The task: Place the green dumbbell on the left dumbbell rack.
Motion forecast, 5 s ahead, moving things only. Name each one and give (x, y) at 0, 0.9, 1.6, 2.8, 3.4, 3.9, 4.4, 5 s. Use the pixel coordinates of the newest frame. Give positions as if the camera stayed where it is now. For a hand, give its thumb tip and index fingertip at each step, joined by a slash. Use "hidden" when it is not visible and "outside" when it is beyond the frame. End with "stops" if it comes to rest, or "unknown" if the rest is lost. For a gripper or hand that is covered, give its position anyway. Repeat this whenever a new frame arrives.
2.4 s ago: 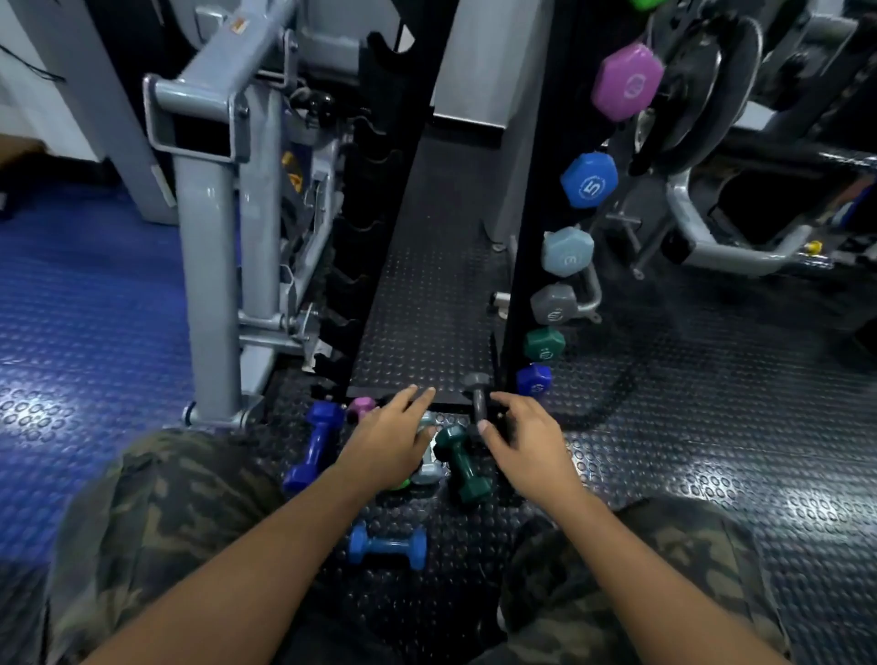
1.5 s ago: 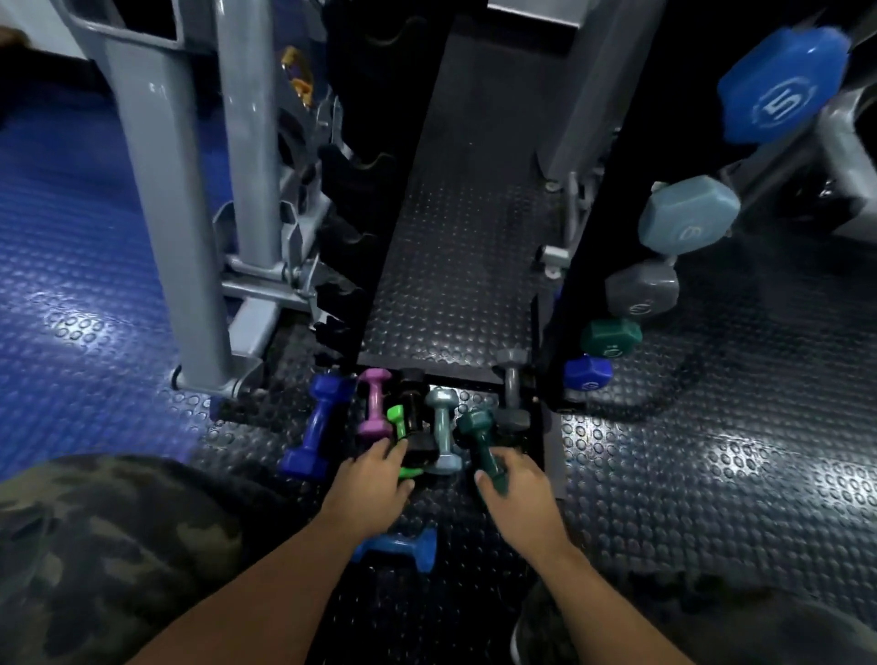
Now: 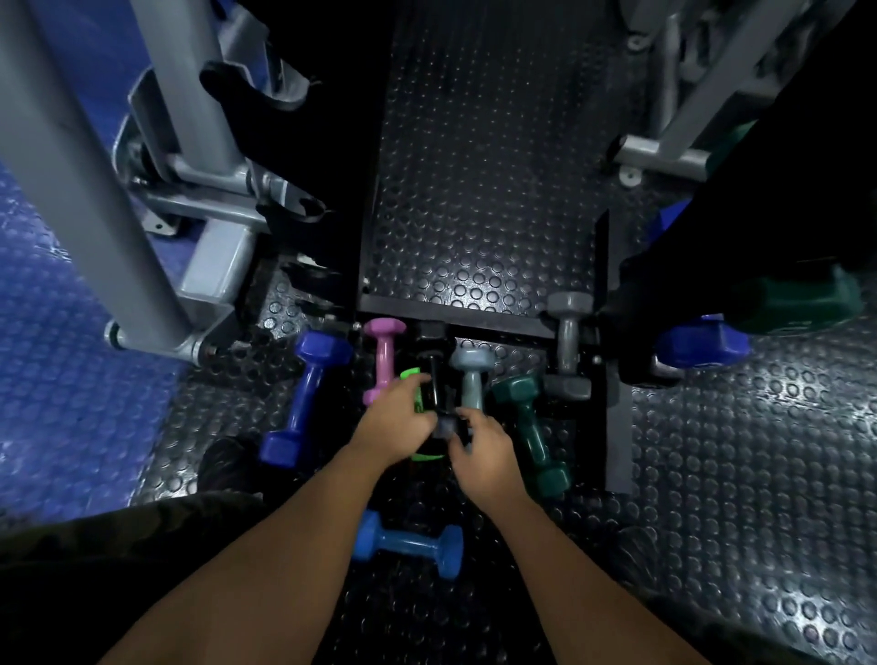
bright green dumbbell: (419, 413) (419, 413) (419, 413) (418, 415) (428, 438) (480, 416) hidden hidden
black dumbbell: (434, 378) (423, 392) (416, 483) hidden hidden outside hidden hidden
left hand: (431, 417)/(427, 379) (428, 355)/(422, 322) (386, 469)/(353, 455) (412, 401)/(441, 379) (392, 438)/(430, 405) (429, 529)/(448, 410) unknown
right hand: (451, 432)/(458, 410) (394, 456)/(442, 421) (473, 532)/(452, 470) (402, 441)/(419, 434) (446, 483)/(452, 445) (555, 507)/(525, 438) unknown

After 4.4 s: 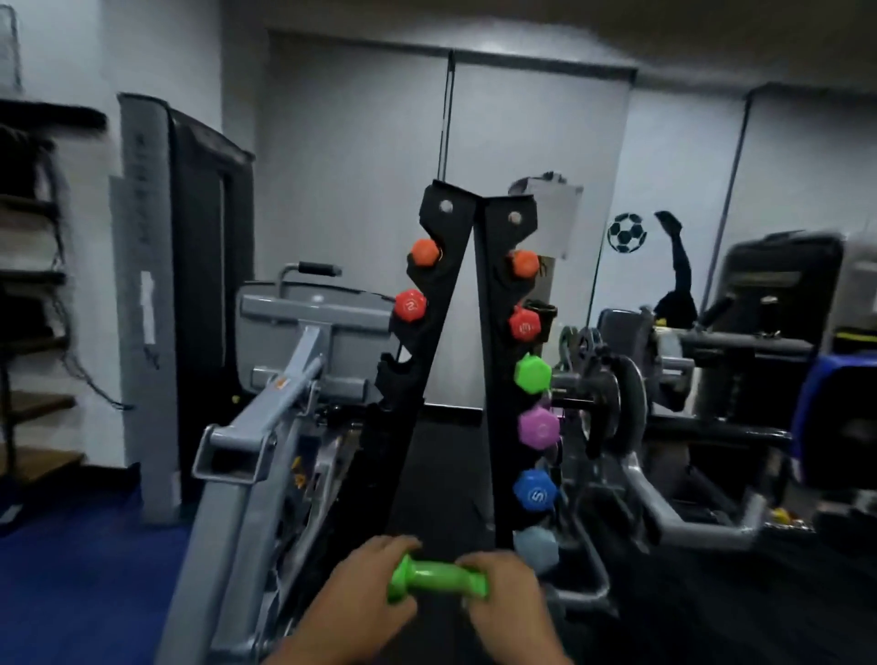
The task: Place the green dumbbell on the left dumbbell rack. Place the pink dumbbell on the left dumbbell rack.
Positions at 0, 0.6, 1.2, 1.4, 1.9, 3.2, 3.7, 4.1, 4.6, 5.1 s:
bright green dumbbell: (438, 577) (428, 399) (383, 341) (375, 349) (387, 347) (393, 355) stops
left hand: (411, 601)/(426, 538) (393, 416)/(397, 360) (351, 347)/(348, 308) (347, 353)/(349, 326) (369, 349)/(376, 329) (393, 333)/(387, 314) (459, 373)/(448, 334) (474, 461)/(459, 412) (460, 597)/(443, 536) outside
right hand: (469, 588)/(444, 576) (455, 425)/(450, 389) (396, 379)/(422, 327) (384, 389)/(406, 344) (380, 371)/(404, 339) (406, 346)/(420, 327) (471, 367)/(489, 341) (498, 457)/(515, 423) (496, 607)/(510, 562) outside

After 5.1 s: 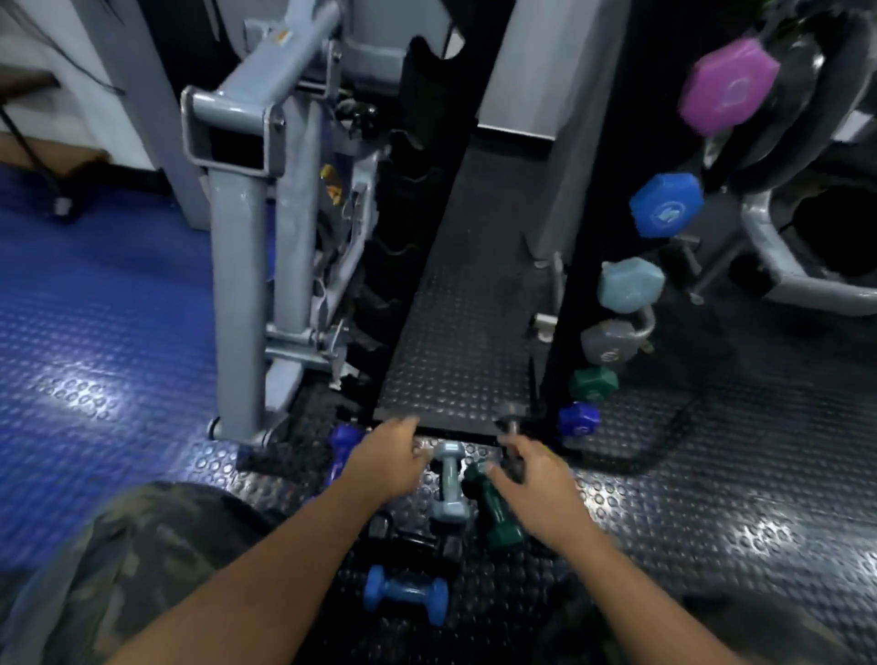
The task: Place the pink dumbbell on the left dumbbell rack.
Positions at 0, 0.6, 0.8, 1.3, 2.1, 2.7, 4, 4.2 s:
pink dumbbell: (391, 468) (382, 436) (382, 440) (386, 452) (422, 419) (493, 311) outside outside
left hand: (431, 451)/(415, 433) (395, 456)/(383, 457) (394, 462)/(380, 466) (395, 463)/(383, 476) (407, 441)/(398, 426) (452, 337)/(456, 302) outside outside
right hand: (486, 461)/(497, 437) (404, 435)/(409, 424) (390, 435)/(391, 429) (380, 440)/(379, 429) (443, 414)/(451, 407) (523, 322)/(550, 284) (379, 70)/(450, 10) (384, 37)/outside

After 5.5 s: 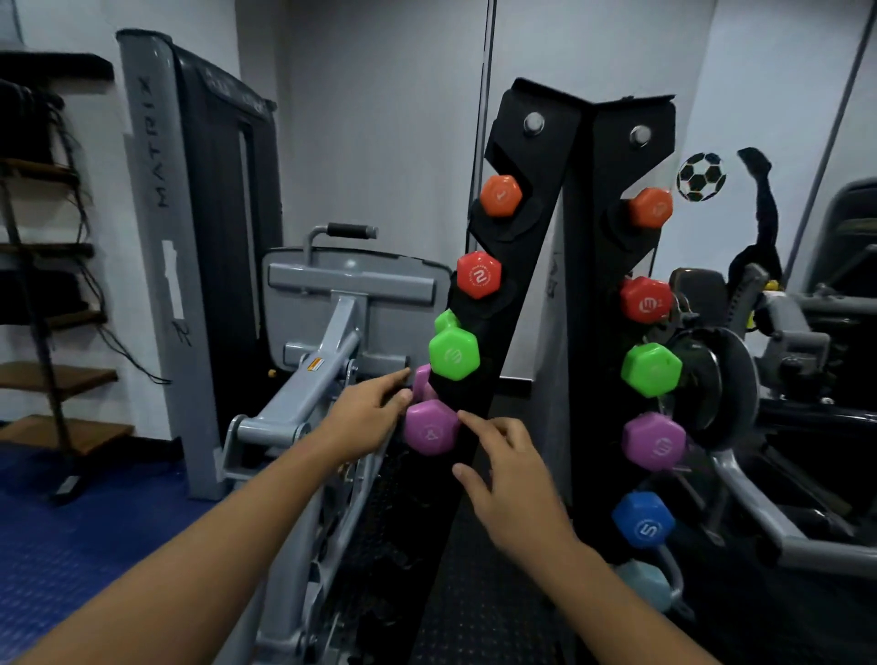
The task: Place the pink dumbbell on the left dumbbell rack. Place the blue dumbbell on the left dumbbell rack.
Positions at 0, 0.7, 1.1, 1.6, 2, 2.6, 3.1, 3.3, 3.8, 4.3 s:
blue dumbbell: outside outside outside outside outside outside outside outside outside (407, 648)
left hand: (407, 394)/(408, 369) (484, 651)/(475, 567) outside/(523, 651) outside outside outside outside outside outside (363, 603)/(355, 612)
right hand: (457, 464)/(463, 406) (528, 664)/(534, 580) outside outside outside outside outside outside outside outside/(463, 614)

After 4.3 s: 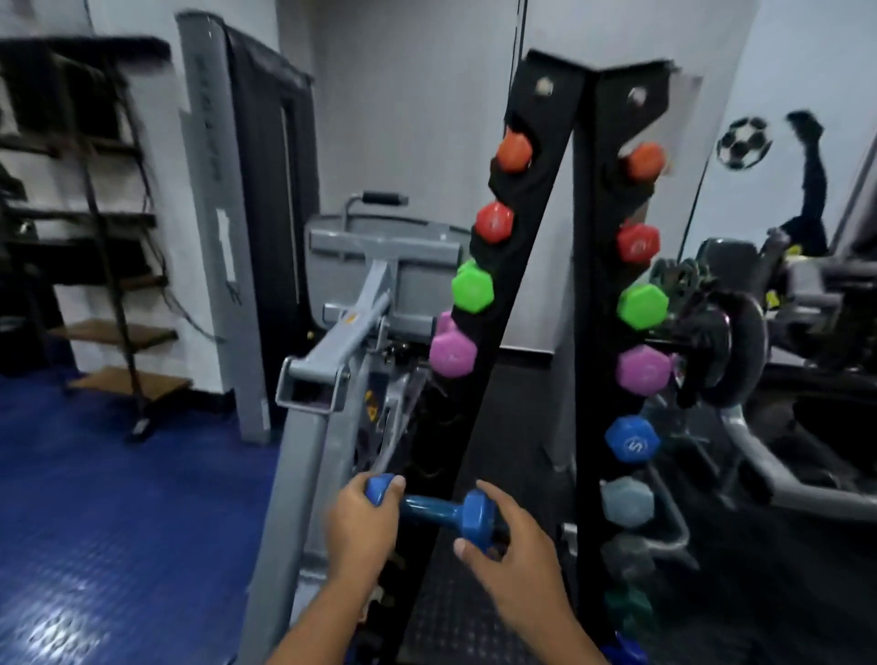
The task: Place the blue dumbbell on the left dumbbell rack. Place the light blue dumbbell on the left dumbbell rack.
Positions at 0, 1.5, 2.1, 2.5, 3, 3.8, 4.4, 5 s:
blue dumbbell: (430, 509) (440, 408) stops
left hand: (396, 478)/(390, 485) (438, 368)/(444, 368) (418, 412)/(416, 387) (473, 548)/(466, 503) outside/(476, 613) outside/(480, 648) outside outside
right hand: (454, 543)/(473, 481) (424, 417)/(452, 391) (447, 458)/(460, 418) (494, 550)/(508, 510) outside/(534, 624) outside outside outside

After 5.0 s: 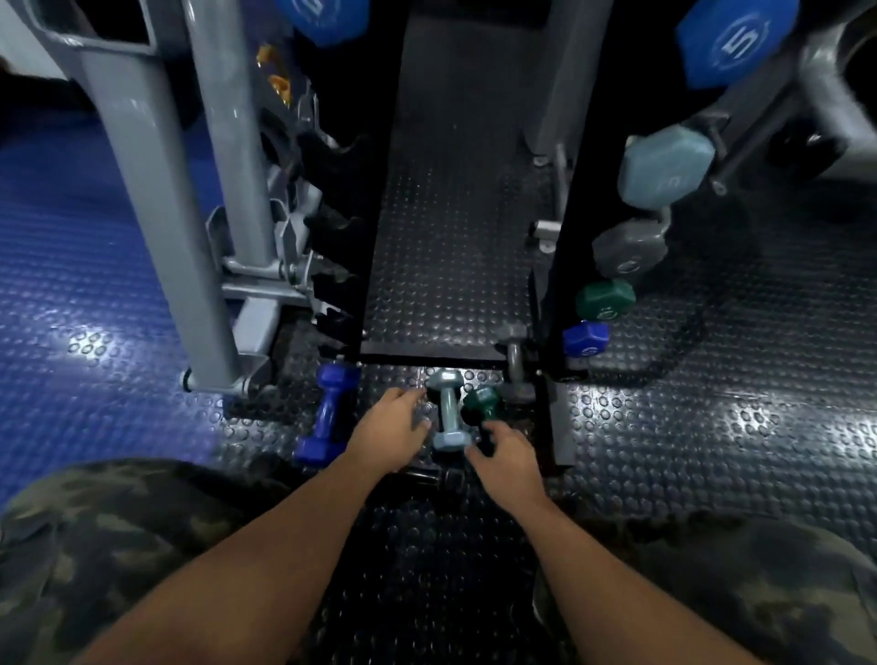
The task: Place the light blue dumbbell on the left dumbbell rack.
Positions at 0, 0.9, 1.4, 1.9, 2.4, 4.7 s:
light blue dumbbell: (448, 410) (450, 414) (443, 405) (423, 382) (376, 275) (343, 133)
left hand: (429, 420)/(422, 384) (456, 396)/(456, 364) (459, 382)/(440, 356) (426, 362)/(397, 320) (356, 243)/(328, 240) (299, 14)/(331, 24)
right hand: (467, 445)/(482, 425) (437, 427)/(455, 427) (437, 433)/(444, 423) (432, 417)/(431, 399) (438, 309)/(419, 250) (311, 178)/(341, 184)

